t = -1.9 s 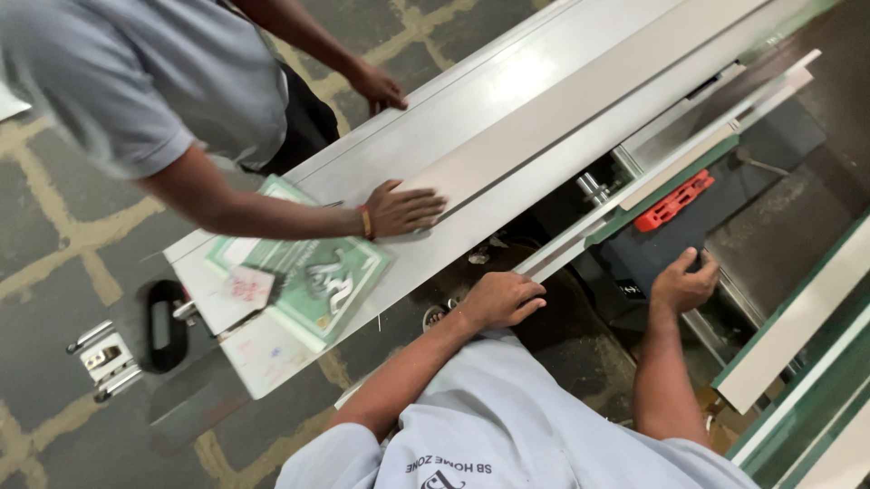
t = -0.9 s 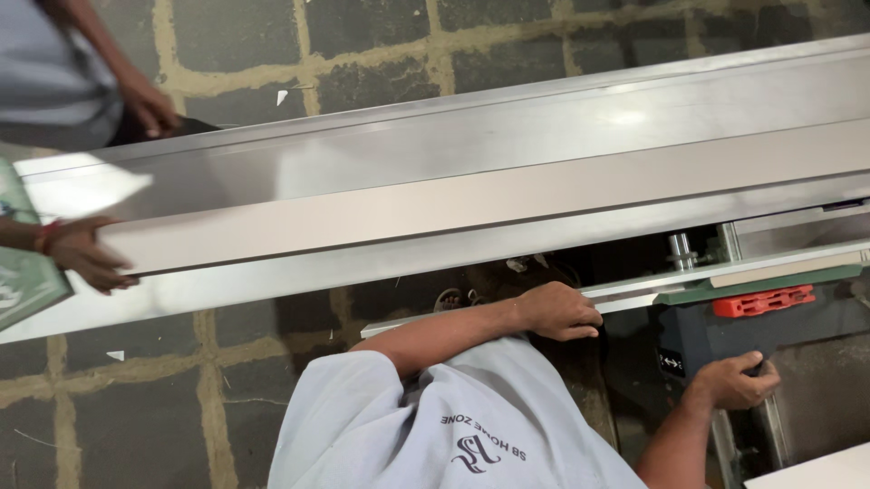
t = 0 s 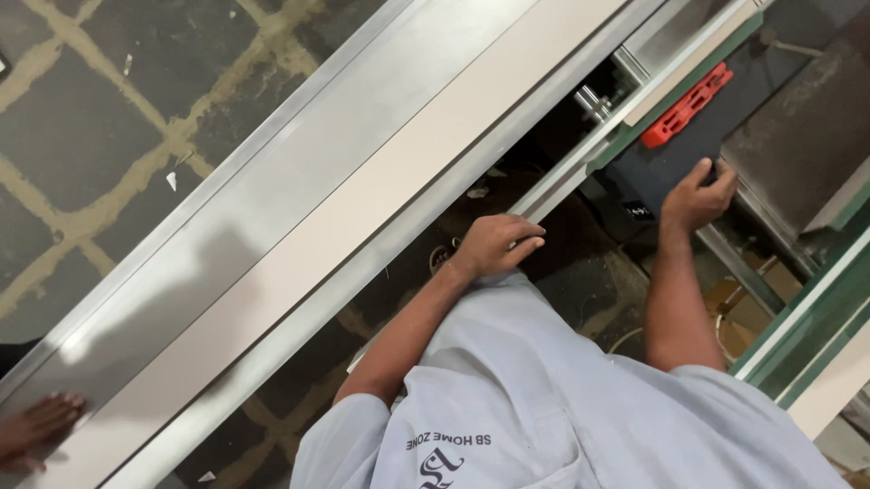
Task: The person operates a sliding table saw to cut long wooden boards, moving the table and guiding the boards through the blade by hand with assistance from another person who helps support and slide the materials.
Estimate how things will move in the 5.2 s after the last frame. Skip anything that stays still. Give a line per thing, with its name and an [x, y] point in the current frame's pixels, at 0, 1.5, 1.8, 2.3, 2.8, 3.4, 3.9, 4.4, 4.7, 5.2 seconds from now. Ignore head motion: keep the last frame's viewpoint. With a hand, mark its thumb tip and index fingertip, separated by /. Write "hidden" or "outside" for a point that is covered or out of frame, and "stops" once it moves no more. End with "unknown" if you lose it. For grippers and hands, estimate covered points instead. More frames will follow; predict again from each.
long beige board: [370, 201] [447, 245] [448, 243] [462, 230] [532, 182] [453, 246] [402, 250] [470, 200] [431, 197] [431, 197]
green-edged push stick: [676, 95] [676, 95] [676, 95] [676, 95] [676, 95] [677, 133] [603, 145] [557, 175] [517, 145] [477, 117]
left hand: [540, 244]/[541, 233] [391, 298]/[365, 278] [397, 301]/[365, 284] [419, 282]/[383, 258] [517, 209]/[473, 190] [457, 212]/[437, 188] [292, 319]/[259, 320] [452, 235]/[423, 205] [488, 218]/[487, 188] [420, 203]/[424, 177]
right hand: [707, 159]/[716, 161] [700, 165]/[717, 165] [698, 167]/[718, 167] [701, 173]/[722, 172] [582, 191]/[603, 170] [655, 181]/[676, 162] [630, 159]/[631, 134] [492, 253]/[512, 207] [487, 247]/[483, 235] [686, 127]/[714, 118]

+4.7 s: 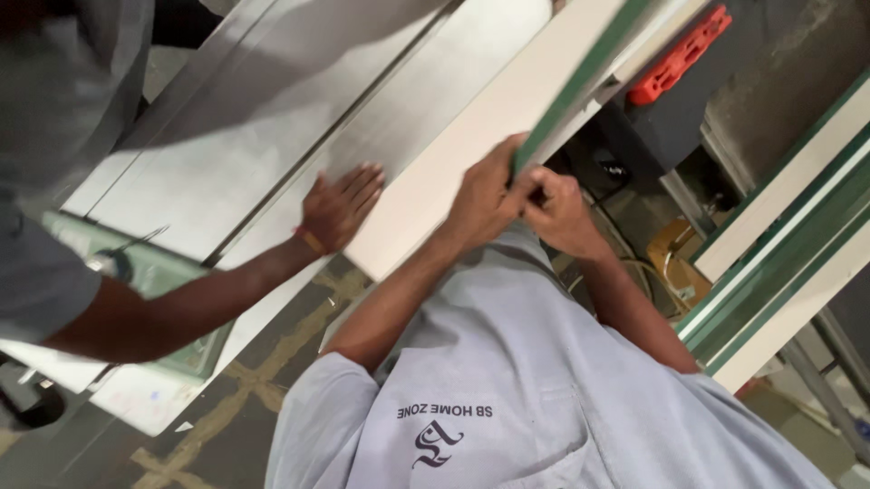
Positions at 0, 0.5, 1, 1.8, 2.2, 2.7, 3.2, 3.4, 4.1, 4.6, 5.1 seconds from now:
green-edged push stick: [578, 82] [546, 43] outside outside outside outside outside outside stops
left hand: [537, 169]/[533, 133] [458, 155]/[466, 124] [578, 68]/[604, 30] outside outside [651, 40]/outside [653, 43]/outside [652, 66]/[673, 18] [605, 129]/[606, 110] stops
right hand: [524, 198]/[519, 185] [751, 49]/[787, 37] [719, 42]/[761, 35] [702, 20]/[751, 2] outside outside outside outside outside outside outside

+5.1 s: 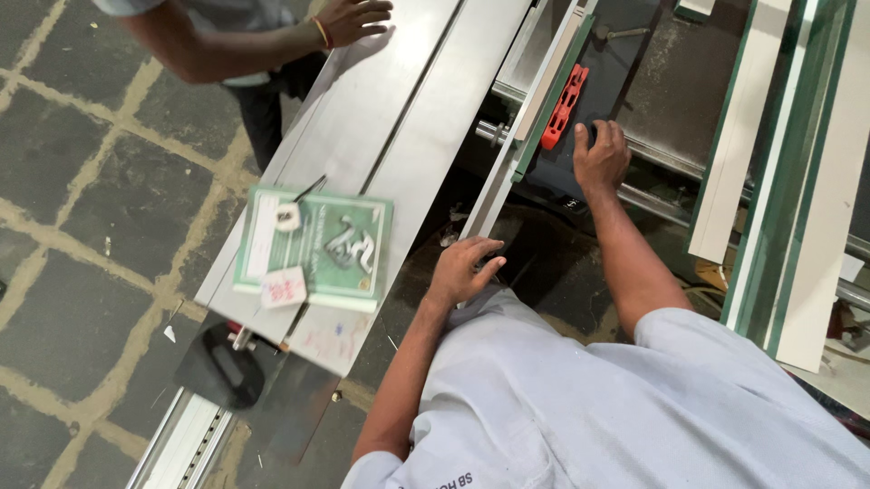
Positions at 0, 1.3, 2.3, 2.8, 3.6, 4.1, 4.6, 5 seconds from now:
left hand: [503, 260]/[498, 244] [505, 259]/[500, 244] [505, 258]/[501, 243] [505, 257]/[501, 242] [502, 260]/[501, 244] [509, 249]/[508, 233] [511, 243]/[510, 230] [511, 239]/[510, 226]
right hand: [580, 127]/[597, 123] [574, 126]/[590, 123] [574, 125]/[590, 120] [574, 121]/[590, 118] [576, 113]/[589, 113] [586, 105]/[600, 111] [586, 99]/[603, 106] [584, 97]/[600, 104]

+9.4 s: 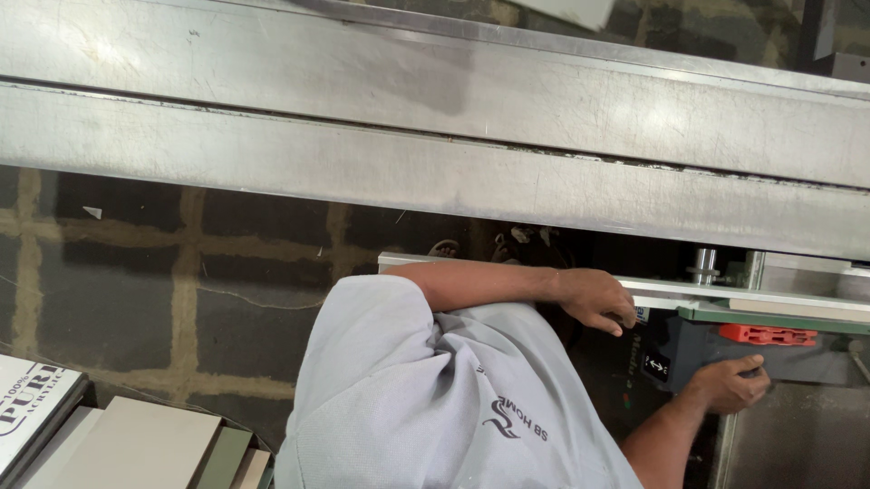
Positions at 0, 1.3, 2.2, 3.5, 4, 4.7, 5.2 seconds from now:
right hand: [774, 351]/[763, 363] [774, 351]/[762, 362] [769, 349]/[758, 359] [747, 359]/[746, 369] [739, 365]/[740, 375] [734, 366]/[734, 376] [732, 367]/[733, 378]

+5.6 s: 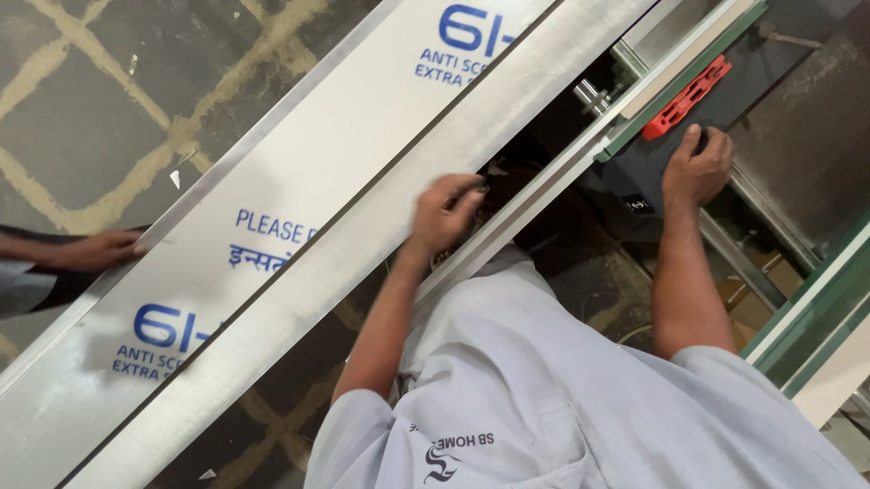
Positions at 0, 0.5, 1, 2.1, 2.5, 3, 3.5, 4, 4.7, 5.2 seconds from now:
long white board with blue print: [272, 217] [263, 230] [247, 239] [386, 246] [391, 240] [419, 245] [468, 209] [442, 216] [479, 173] [573, 49]
left hand: [476, 198]/[475, 181] [255, 221]/[206, 201] [218, 258]/[169, 253] [331, 279]/[287, 252] [327, 265]/[283, 249] [340, 260]/[305, 253] [433, 195]/[386, 181] [561, 68]/[512, 31] [181, 320]/[176, 325] [433, 174]/[410, 173]
right hand: [694, 127]/[707, 132] [694, 129]/[705, 132] [697, 130]/[709, 134] [704, 134]/[717, 136] [702, 133]/[718, 128] [694, 133]/[714, 132] [692, 126]/[715, 122] [670, 115]/[694, 110] [637, 127]/[655, 129] [677, 125]/[697, 131]

